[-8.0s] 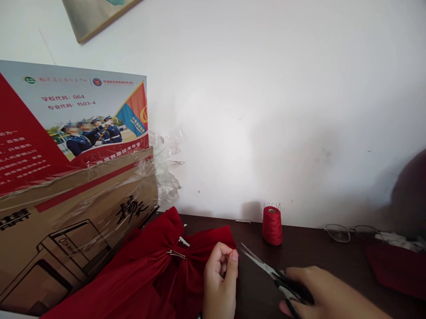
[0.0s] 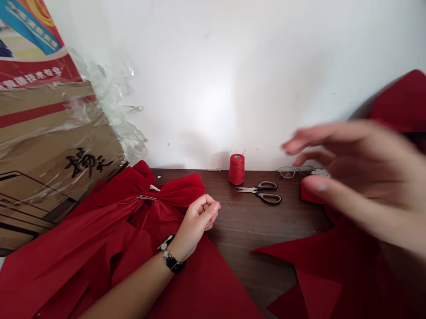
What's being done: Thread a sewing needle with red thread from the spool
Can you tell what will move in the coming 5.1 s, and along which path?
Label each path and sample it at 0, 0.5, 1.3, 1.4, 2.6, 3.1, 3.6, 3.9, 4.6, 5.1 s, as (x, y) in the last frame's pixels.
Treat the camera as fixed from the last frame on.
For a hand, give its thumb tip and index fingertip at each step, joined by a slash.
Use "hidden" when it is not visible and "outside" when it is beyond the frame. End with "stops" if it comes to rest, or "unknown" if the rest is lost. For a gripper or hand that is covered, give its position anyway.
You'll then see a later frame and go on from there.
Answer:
strand of red thread: (220, 206) (224, 208) (229, 211) (229, 211) (228, 205) (223, 207) stops
left hand: (220, 202)/(216, 212) (224, 206)/(221, 215) (229, 208)/(227, 219) (230, 208)/(227, 219) (224, 205)/(220, 214) stops
right hand: (287, 183)/(273, 166) (227, 213)/(225, 211) (230, 214)/(231, 213) (231, 213)/(232, 214) (237, 201)/(237, 203) unknown

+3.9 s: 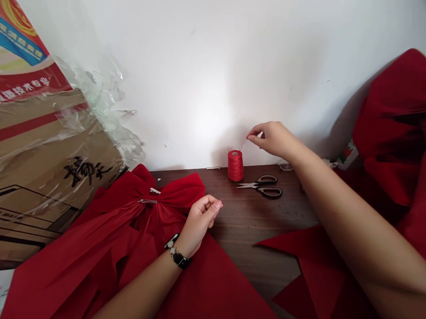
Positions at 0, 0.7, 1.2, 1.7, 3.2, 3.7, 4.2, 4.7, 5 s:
silver sewing needle: hidden hidden hidden (240, 149) (258, 179) stops
strand of red thread: (222, 205) (223, 205) (221, 205) (221, 205) (248, 177) (252, 183) stops
left hand: (222, 200)/(219, 210) (223, 201)/(219, 211) (222, 200)/(218, 210) (221, 201)/(216, 212) (246, 182)/(243, 195) (250, 186)/(248, 196) stops
right hand: (250, 138)/(248, 141) (249, 136)/(250, 139) (281, 141)/(277, 139) (241, 150)/(241, 152) (254, 189)/(251, 185) (259, 186)/(249, 183) (258, 186)/(252, 184) stops

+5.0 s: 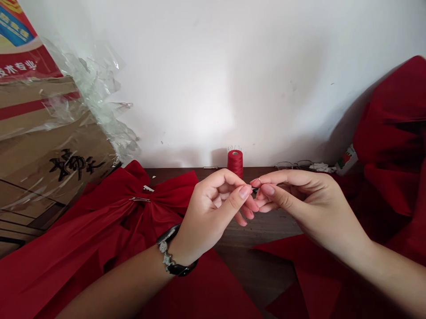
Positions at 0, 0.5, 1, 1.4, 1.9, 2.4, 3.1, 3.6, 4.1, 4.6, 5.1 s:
silver sewing needle: (260, 182) (259, 182) (259, 182) (258, 182) (258, 182) (257, 182) (256, 183) (253, 187) (254, 189) (260, 211) (261, 214)
left hand: (251, 188)/(248, 199) (251, 186)/(248, 197) (250, 186)/(248, 198) (248, 185)/(246, 196) (248, 185)/(245, 196) (250, 186)/(244, 199) (252, 187)/(246, 199) (251, 186)/(245, 199) (253, 186)/(251, 197) (258, 189)/(252, 201) (260, 192)/(255, 204)
right hand: (258, 187)/(253, 187) (257, 188)/(250, 187) (257, 189)/(253, 187) (258, 188)/(252, 187) (258, 190)/(252, 190) (256, 188)/(251, 189) (255, 189)/(250, 192) (253, 197)/(253, 201) (252, 203)/(257, 206) (259, 192)/(254, 182) (257, 195)/(261, 199)

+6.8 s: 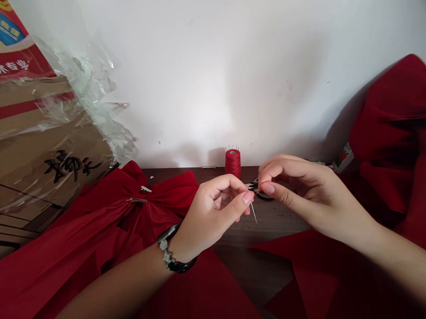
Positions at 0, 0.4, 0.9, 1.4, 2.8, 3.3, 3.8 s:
strand of red thread: (257, 190) (260, 185) (256, 193) (279, 183) (341, 194) (336, 188) (321, 198)
left hand: (258, 194)/(250, 204) (256, 192)/(248, 202) (256, 192)/(249, 202) (250, 205)/(246, 214) (288, 218)/(314, 247) (276, 221)/(298, 230) (282, 236)/(319, 247)
right hand: (259, 190)/(263, 195) (264, 179)/(263, 187) (261, 191)/(261, 197) (298, 168)/(299, 175) unknown

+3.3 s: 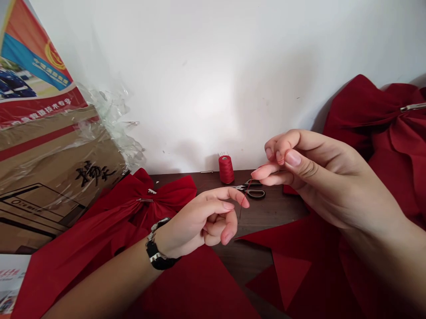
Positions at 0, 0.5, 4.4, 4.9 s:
silver sewing needle: hidden hidden (219, 162) (225, 155)
strand of red thread: (256, 179) (248, 185) hidden hidden
left hand: (235, 205)/(244, 209) (238, 214)/(254, 217) (216, 164)/(217, 168) (221, 165)/(220, 170)

